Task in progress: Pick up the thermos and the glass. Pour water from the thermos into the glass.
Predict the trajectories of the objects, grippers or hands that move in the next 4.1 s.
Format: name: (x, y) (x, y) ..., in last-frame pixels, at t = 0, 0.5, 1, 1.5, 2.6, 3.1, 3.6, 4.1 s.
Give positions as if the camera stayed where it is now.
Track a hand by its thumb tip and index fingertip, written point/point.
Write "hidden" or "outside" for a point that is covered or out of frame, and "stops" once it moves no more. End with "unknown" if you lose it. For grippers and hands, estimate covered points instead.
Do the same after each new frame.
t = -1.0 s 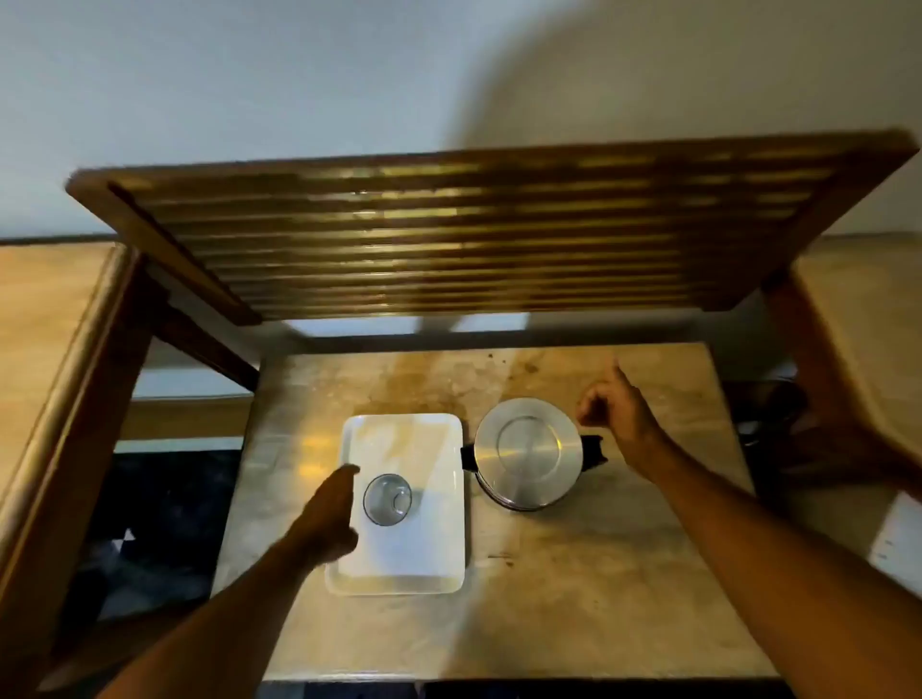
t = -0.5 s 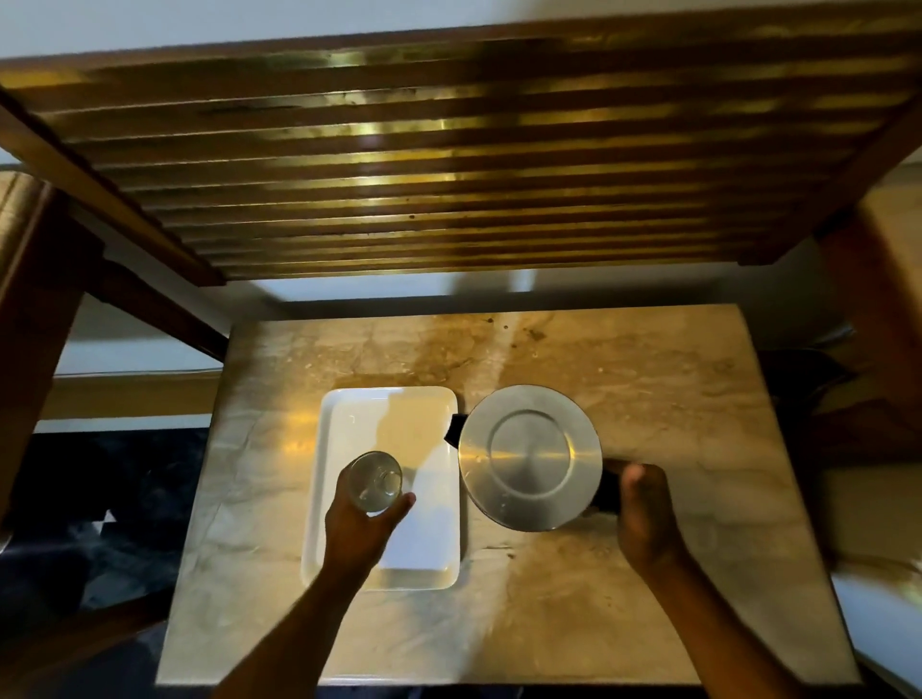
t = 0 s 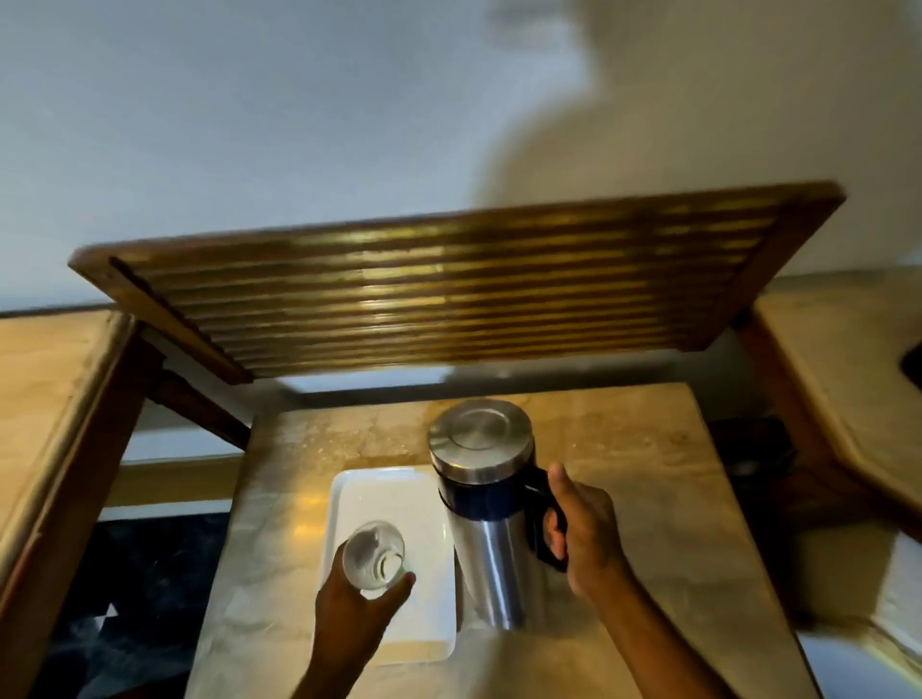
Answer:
steel thermos with blue handle: (491, 516) (384, 158) hidden hidden hidden hidden hidden hidden
clear drinking glass: (375, 558) (98, 354) hidden hidden hidden hidden hidden hidden
left hand: (413, 582)/(374, 541) (212, 394)/(97, 342) unknown

